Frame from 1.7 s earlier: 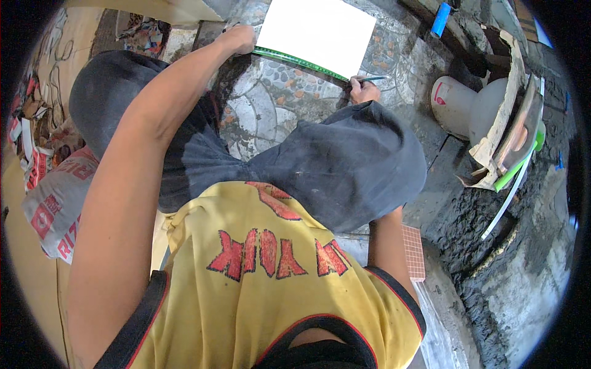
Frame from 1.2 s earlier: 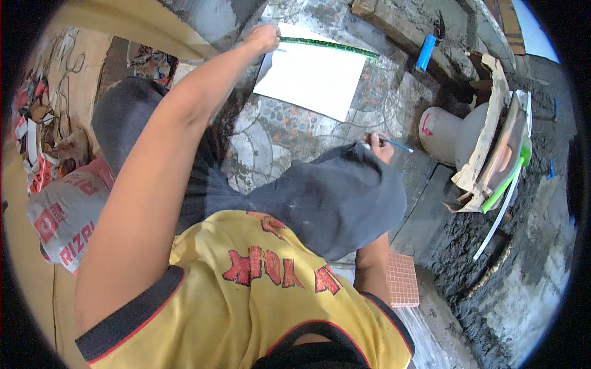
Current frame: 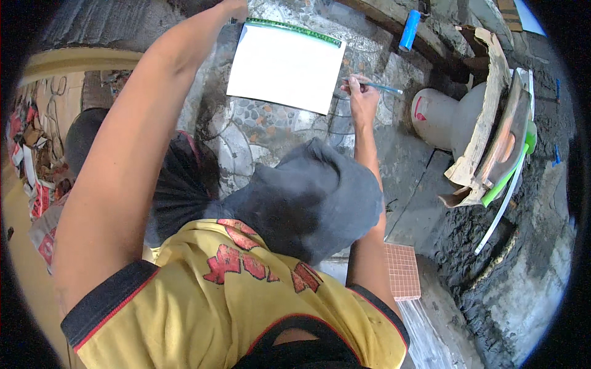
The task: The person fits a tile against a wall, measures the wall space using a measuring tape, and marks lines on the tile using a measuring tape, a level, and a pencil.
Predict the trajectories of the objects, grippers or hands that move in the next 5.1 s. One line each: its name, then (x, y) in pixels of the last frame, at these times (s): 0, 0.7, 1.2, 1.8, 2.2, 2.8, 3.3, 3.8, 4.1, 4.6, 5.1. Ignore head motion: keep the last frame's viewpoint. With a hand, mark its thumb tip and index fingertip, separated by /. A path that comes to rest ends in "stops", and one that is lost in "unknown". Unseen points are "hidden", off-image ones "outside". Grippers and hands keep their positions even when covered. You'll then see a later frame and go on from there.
green measuring tape: (288, 28) (271, 14) (271, 15) (276, 17) (272, 18) (287, 20) (241, 86) (45, 192) (79, 78) hidden hidden
blue pencil: (380, 87) (377, 47) (371, 33) (362, 29) (352, 24) (353, 38) (369, 146) (395, 132) hidden hidden hidden
white spirit level: (515, 175) (515, 175) (515, 175) (515, 175) (515, 175) (515, 175) (515, 175) (515, 175) (515, 175) (515, 175) (517, 162)
left hand: (234, 21)/(237, 17) (216, 14)/(215, 10) (215, 12)/(213, 10) (219, 9)/(217, 7) (216, 11)/(213, 10) (235, 10)/(234, 7) (264, 70)/(263, 84) (25, 171)/(27, 153) (71, 73)/(76, 66) (129, 61)/(127, 48) (81, 117)/(93, 116)
right hand: (352, 79)/(351, 78) (349, 40)/(348, 40) (344, 29)/(344, 29) (339, 28)/(338, 32) (331, 27)/(337, 32) (347, 35)/(347, 33) (358, 119)/(354, 114) (373, 108)/(357, 103) (397, 120)/(383, 114) (392, 150)/(390, 136) (492, 206)/(496, 210)

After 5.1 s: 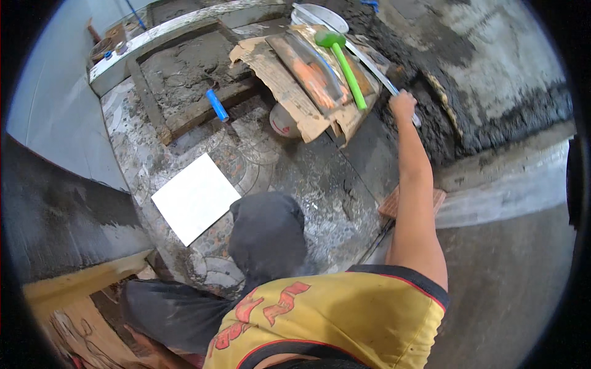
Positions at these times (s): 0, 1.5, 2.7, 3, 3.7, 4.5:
white square tile: (196, 198) (194, 196) (184, 197) stops
blue pencil: hidden (265, 143) hidden hidden (233, 207) (234, 208)
white spirit level: (363, 57) (233, 140) (193, 191) (199, 190) (191, 185) (191, 185)
left hand: (124, 323)/(132, 320) (211, 227)/(197, 202) (177, 207)/(157, 188) (182, 201)/(164, 182) (195, 190)/(173, 180) (196, 189)/(177, 180)
right hand: (393, 96)/(400, 93) (250, 164)/(256, 157) (281, 231)/(282, 217) (271, 229)/(273, 214) (235, 216)/(236, 201) (235, 214)/(236, 198)

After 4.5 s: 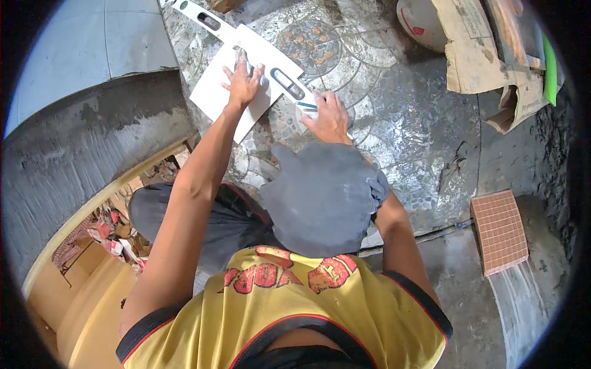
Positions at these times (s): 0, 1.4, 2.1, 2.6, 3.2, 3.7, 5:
blue pencil: (307, 106) (313, 111) (324, 124) (323, 124) (326, 123) (296, 56) (251, 31)
right hand: (306, 115)/(316, 95) (311, 126)/(323, 100) (324, 139)/(334, 113) (328, 136)/(335, 114) (323, 133)/(335, 111) (289, 55)/(287, 53) (246, 36)/(243, 31)

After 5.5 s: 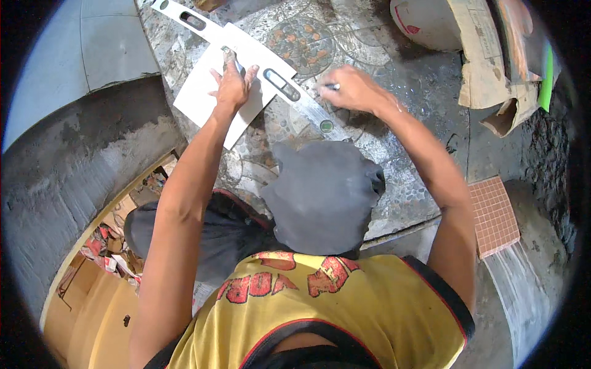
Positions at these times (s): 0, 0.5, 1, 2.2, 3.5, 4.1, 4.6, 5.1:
blue pencil: (330, 87) (296, 61) (251, 28) (303, 95) (335, 84) (274, 50) (262, 30) hidden
white spirit level: (249, 61) (249, 62) (251, 59) (246, 59) (253, 59) (247, 63) (251, 58) (231, 53)
left hand: (258, 68)/(232, 53) (259, 70)/(233, 59) (262, 69)/(235, 53) (255, 71)/(228, 54) (262, 68)/(237, 53) (257, 71)/(231, 57) (260, 68)/(234, 52) (237, 69)/(213, 49)
right hand: (320, 89)/(322, 86) (291, 66)/(284, 59) (243, 33)/(238, 27) (298, 107)/(296, 88) (325, 89)/(322, 83) (267, 50)/(268, 50) (252, 35)/(254, 31) (307, 102)/(308, 89)

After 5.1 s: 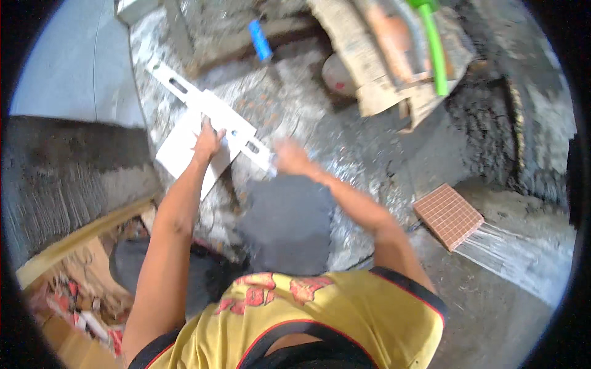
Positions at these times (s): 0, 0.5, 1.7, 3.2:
white square tile: (193, 141) (221, 139) stops
white spirit level: (219, 117) (234, 104) (461, 50) (465, 69)
left hand: (224, 129)/(207, 110) (209, 164)/(192, 157) (198, 173)/(187, 166) (201, 162)/(204, 165)
right hand: (277, 157)/(278, 147) (297, 166)/(306, 145) (474, 113)/(481, 110) (262, 118)/(263, 109)

